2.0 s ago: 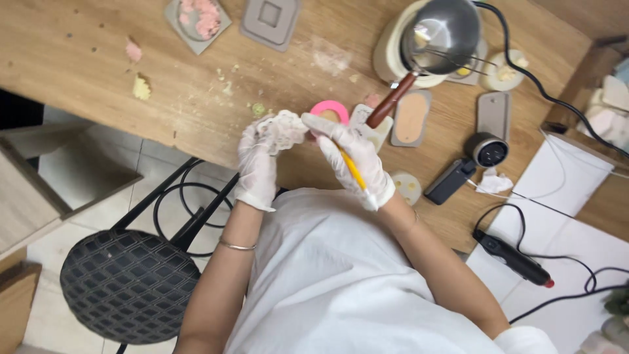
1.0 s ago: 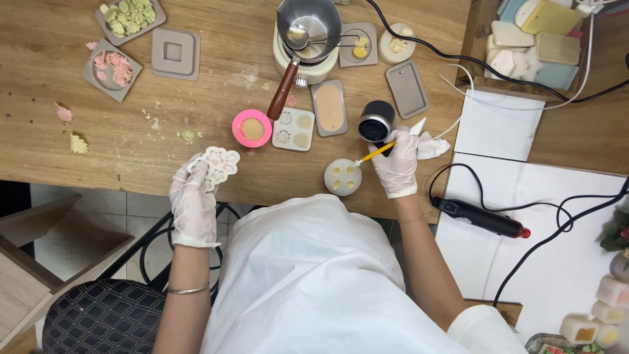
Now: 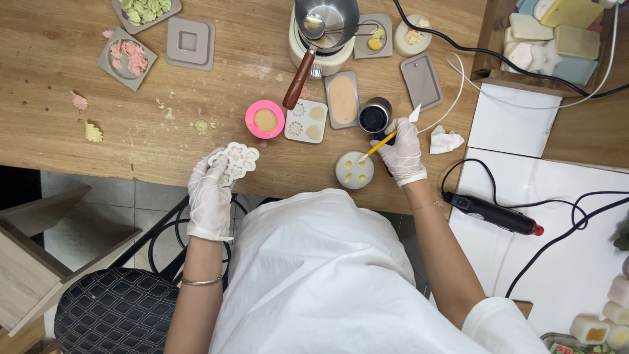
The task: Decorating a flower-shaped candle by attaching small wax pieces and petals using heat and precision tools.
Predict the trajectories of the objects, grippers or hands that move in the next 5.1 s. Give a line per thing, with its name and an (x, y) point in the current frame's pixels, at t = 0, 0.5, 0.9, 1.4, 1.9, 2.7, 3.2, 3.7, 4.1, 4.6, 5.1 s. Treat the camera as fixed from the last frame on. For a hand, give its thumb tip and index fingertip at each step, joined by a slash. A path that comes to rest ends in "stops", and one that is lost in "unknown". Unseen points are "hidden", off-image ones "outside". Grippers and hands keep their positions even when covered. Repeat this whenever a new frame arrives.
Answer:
white silicone flower mold: (236, 161) (237, 162) (243, 163) (246, 161) (247, 160) (270, 156) (277, 152) (272, 148) (269, 147) (263, 146) (250, 145)
yellow craft tool with white tip: (383, 142) (411, 122) (410, 121) (409, 120) (409, 118) (419, 129) (371, 145) (334, 148) (331, 155) (322, 156) (308, 147)
black folding handheld fan: (378, 129) (407, 111) (409, 113) (409, 114) (409, 112) (405, 118) stops
left hand: (222, 158)/(220, 148) (223, 159)/(222, 149) (228, 158)/(228, 148) (230, 157)/(230, 147) (233, 156)/(232, 147) (253, 152)/(257, 142) (286, 153)/(262, 142) (280, 152)/(259, 145) (276, 150)/(256, 142) (270, 148)/(251, 143) (258, 145)/(234, 141)
right hand: (373, 145)/(392, 131) (400, 124)/(420, 113) (401, 123)/(419, 112) (401, 124)/(419, 111) (400, 123)/(420, 110) (406, 126)/(432, 120) (330, 135)/(308, 123) (299, 154)/(298, 148) (294, 154)/(295, 150) (288, 152)/(291, 148) (275, 146)/(277, 141)

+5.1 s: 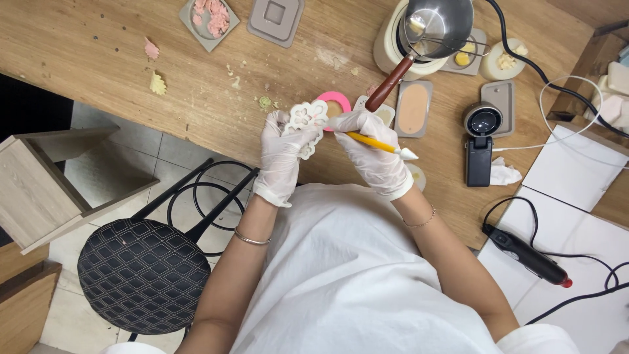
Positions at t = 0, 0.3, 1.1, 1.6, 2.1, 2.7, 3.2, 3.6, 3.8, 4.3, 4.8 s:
yellow craft tool with white tip: (371, 143) (372, 142) (380, 134) (393, 115) (386, 123) (348, 159) (383, 138) (386, 127) (394, 126) (395, 128) (398, 123)
left hand: (315, 128)/(291, 117) (315, 130)/(292, 118) (323, 130)/(312, 106) (320, 133)/(314, 108) (319, 125)/(312, 106) (320, 120)/(308, 98) (320, 127)/(315, 109) (319, 129)/(313, 103) (315, 125)/(313, 101) (317, 127)/(317, 106) (323, 132)/(323, 110)
right hand: (337, 133)/(342, 128) (335, 138)/(338, 136) (338, 126)/(343, 122) (344, 125)/(349, 120) (338, 120)/(343, 116) (326, 131)/(325, 127) (338, 120)/(344, 121) (340, 118)/(348, 115) (346, 123)/(354, 119) (345, 124)/(355, 123) (348, 119)/(357, 115)

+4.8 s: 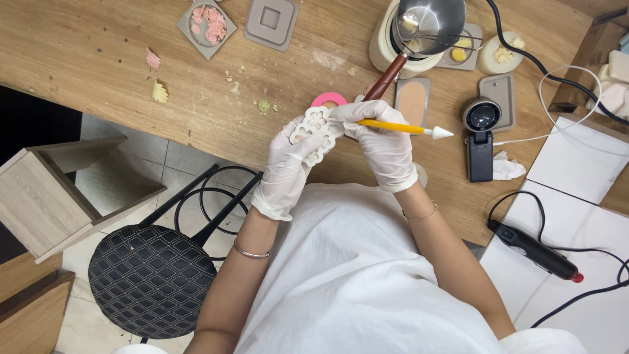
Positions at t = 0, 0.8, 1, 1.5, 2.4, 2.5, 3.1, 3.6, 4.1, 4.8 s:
white silicone flower mold: (314, 132) (320, 120) (319, 120) (305, 78) (307, 62) (305, 79) (307, 69) (338, 112) (332, 120) (332, 123)
yellow craft tool with white tip: (393, 127) (389, 154) (401, 137) (406, 133) (408, 137) (409, 132) (435, 134) (429, 146) (402, 153) (392, 155)
left hand: (320, 137)/(320, 116) (305, 120)/(315, 102) (305, 120)/(316, 102) (300, 90)/(312, 75) (279, 79)/(303, 53) (293, 89)/(306, 68) (297, 89)/(308, 67) (345, 143)/(346, 108) (345, 138)/(336, 107) (348, 138)/(333, 98)
right hand: (344, 125)/(352, 120) (349, 133)/(353, 133) (348, 131)/(358, 128) (364, 134)/(374, 129) (366, 139)/(374, 133) (366, 141)/(371, 135) (382, 132)/(392, 120) (372, 121)/(380, 115) (353, 122)/(361, 123) (349, 126)/(357, 127)

